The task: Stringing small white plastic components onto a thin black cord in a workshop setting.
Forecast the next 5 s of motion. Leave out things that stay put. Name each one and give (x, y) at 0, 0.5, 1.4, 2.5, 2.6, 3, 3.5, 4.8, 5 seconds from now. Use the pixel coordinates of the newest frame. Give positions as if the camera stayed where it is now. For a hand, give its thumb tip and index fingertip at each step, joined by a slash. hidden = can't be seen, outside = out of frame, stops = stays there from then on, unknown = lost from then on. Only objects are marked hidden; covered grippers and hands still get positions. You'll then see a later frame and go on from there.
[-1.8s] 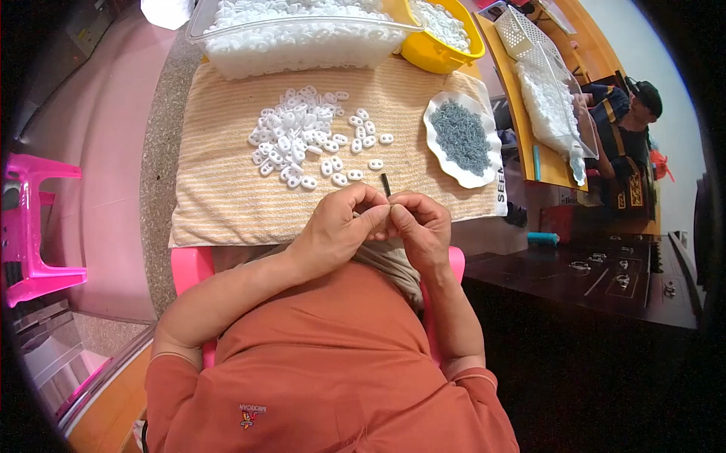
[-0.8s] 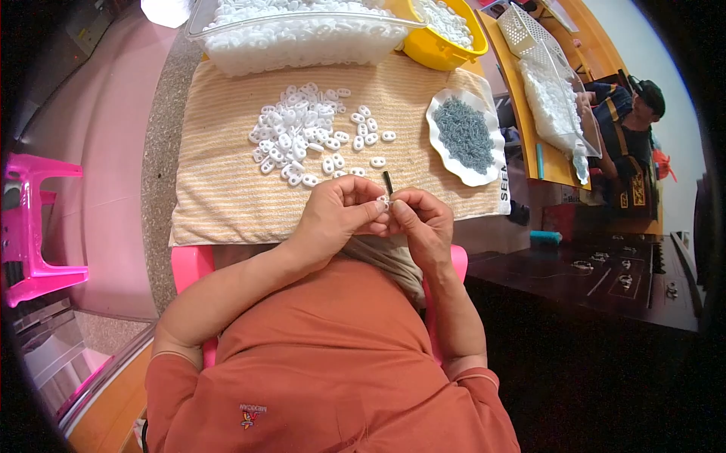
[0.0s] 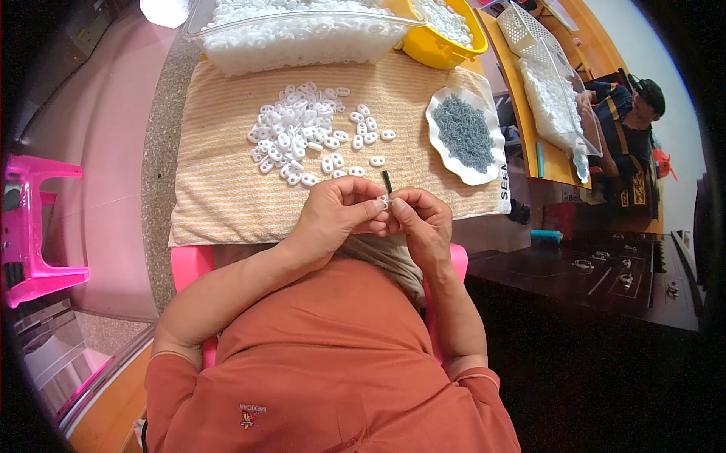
left hand: (380, 200)/(384, 196) (386, 203)/(390, 207) (389, 216)/(385, 210) (382, 206)/(378, 204) (383, 206)/(379, 204) (379, 203)/(375, 199) (380, 202)/(376, 202) (380, 196)/(382, 191) (379, 194)/(380, 191)
right hand: (398, 200)/(390, 201) (397, 205)/(392, 202) (402, 207)/(392, 215) (392, 210)/(391, 207) (392, 209)/(392, 206) (423, 172)/(424, 172) (411, 189)/(410, 182) (397, 198)/(392, 196) (396, 198)/(391, 196)

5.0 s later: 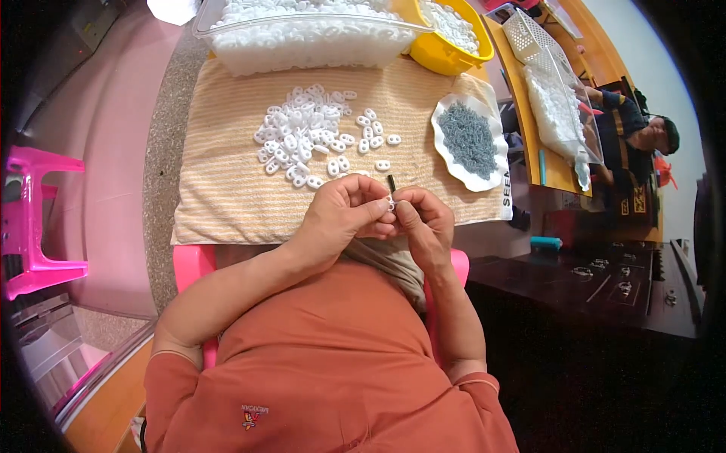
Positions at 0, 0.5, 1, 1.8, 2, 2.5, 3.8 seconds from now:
small white plastic cord-lock insert: (391, 205) (391, 206) (392, 207) (387, 206) (387, 202) (388, 203) (360, 192)
left hand: (385, 199)/(385, 195) (386, 202)/(386, 197) (387, 203)/(388, 200) (385, 207)/(386, 200) (383, 203)/(386, 195) (383, 202)/(386, 196) (357, 191)/(357, 187)
right hand: (401, 203)/(396, 200) (403, 202)/(393, 200) (404, 203)/(392, 204) (394, 206)/(388, 205) (398, 203)/(390, 198) (397, 209)/(393, 201) (396, 188)/(399, 179)

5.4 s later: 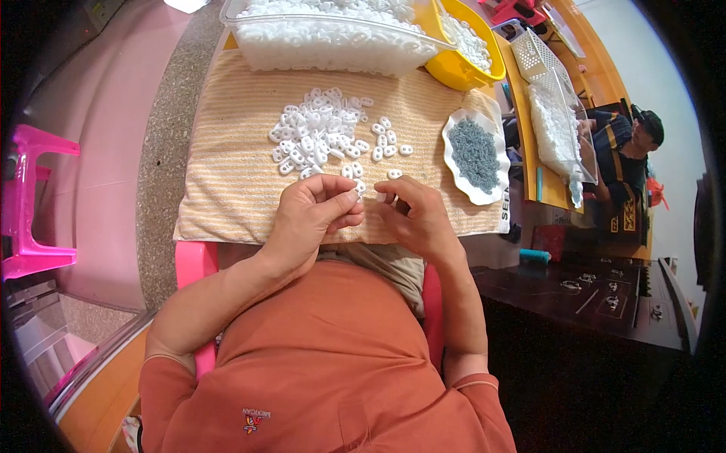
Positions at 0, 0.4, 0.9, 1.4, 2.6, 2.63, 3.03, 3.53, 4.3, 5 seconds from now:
small white plastic cord-lock insert: (358, 194) (359, 195) (360, 197) (365, 200) stops
white oval two-hole plastic shell: (378, 187) (381, 197) (381, 199) (380, 202) (371, 208) (371, 208) (369, 207) (370, 204) (380, 202) (381, 202)
right hand: (385, 205)/(381, 189) (383, 200)/(384, 191) (381, 206)/(379, 189) (380, 210)/(375, 189) (380, 211)/(377, 206) (379, 212)/(377, 207) (375, 211)/(374, 214) (374, 209)/(371, 211) (381, 209)/(380, 191) (382, 210)/(381, 191)

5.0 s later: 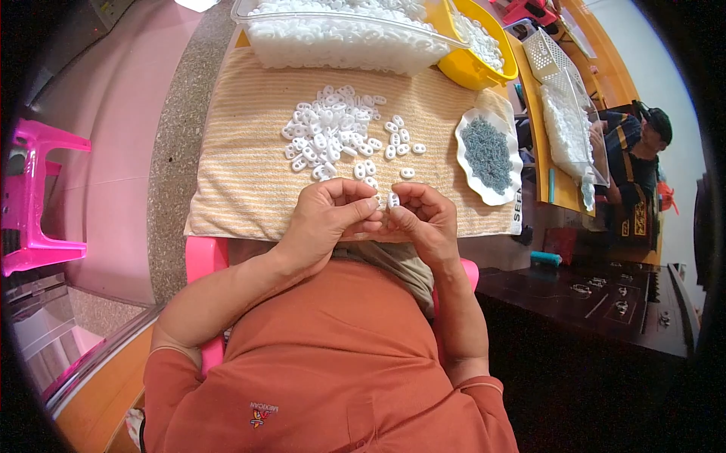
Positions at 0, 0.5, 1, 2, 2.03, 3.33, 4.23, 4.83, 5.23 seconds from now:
small white plastic cord-lock insert: (380, 202) (381, 203) (381, 205) (383, 210) (383, 209) (389, 216) (387, 224) hidden hidden
white oval two-hole plastic shell: (394, 200) (391, 203) (388, 205) (389, 209) (389, 209) (396, 215) (391, 225) (400, 228) (429, 196)
right hand: (395, 208)/(394, 189) (393, 211)/(391, 193) (389, 212)/(388, 196) (389, 220)/(387, 200) (389, 220)/(387, 200) (394, 226)/(393, 203) (390, 241)/(389, 216) (394, 239)/(396, 220) (427, 199)/(424, 185)

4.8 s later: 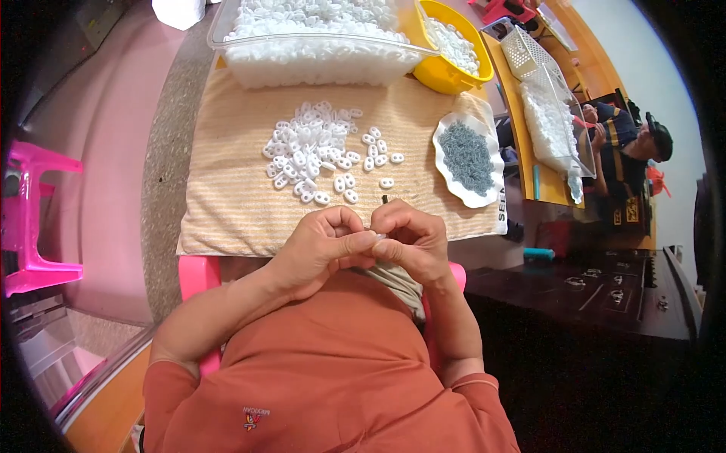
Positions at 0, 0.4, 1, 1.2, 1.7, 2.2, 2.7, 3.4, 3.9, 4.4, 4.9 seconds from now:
white oval two-hole plastic shell: (380, 237) (407, 204) (406, 199) hidden hidden hidden hidden hidden hidden hidden hidden
left hand: (368, 234)/(363, 233) (365, 226)/(365, 226) (364, 226)/(361, 225) (363, 225)/(360, 224) (361, 222)/(358, 221) (361, 222)/(357, 220) (360, 222)/(354, 218) (359, 222)/(356, 218) (320, 178)/(317, 176) (290, 159)/(286, 156) (284, 152)/(278, 151)
right hand: (375, 248)/(376, 230) (405, 207)/(402, 194) (403, 203)/(404, 192) (420, 183)/(418, 172) (482, 65)/(487, 58) (432, 180)/(432, 171) (407, 185)/(407, 173) (393, 181)/(395, 168) (380, 185)/(380, 172) (357, 201)/(357, 191) (355, 194)/(355, 181)

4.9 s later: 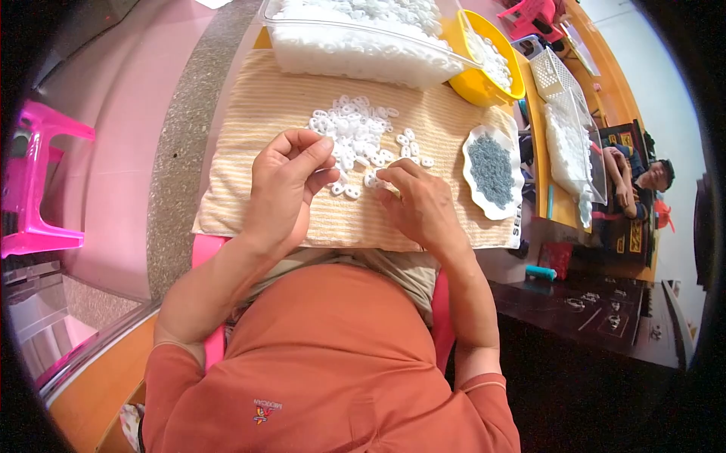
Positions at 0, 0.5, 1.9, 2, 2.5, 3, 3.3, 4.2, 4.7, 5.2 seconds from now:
left hand: (322, 141)/(315, 140) (314, 135)/(307, 132) (364, 182)/(366, 180) (367, 185)/(369, 182) (372, 196)/(376, 190) (376, 202)/(379, 196) (377, 203)/(379, 198) (380, 211)/(383, 204) stops
right hand: (383, 192)/(384, 179) (360, 172)/(357, 158) (377, 203)/(381, 187) (381, 208)/(384, 191) (454, 196)/(455, 189) (453, 190)/(448, 189) (449, 189)/(446, 184) (401, 215)/(396, 211) stops

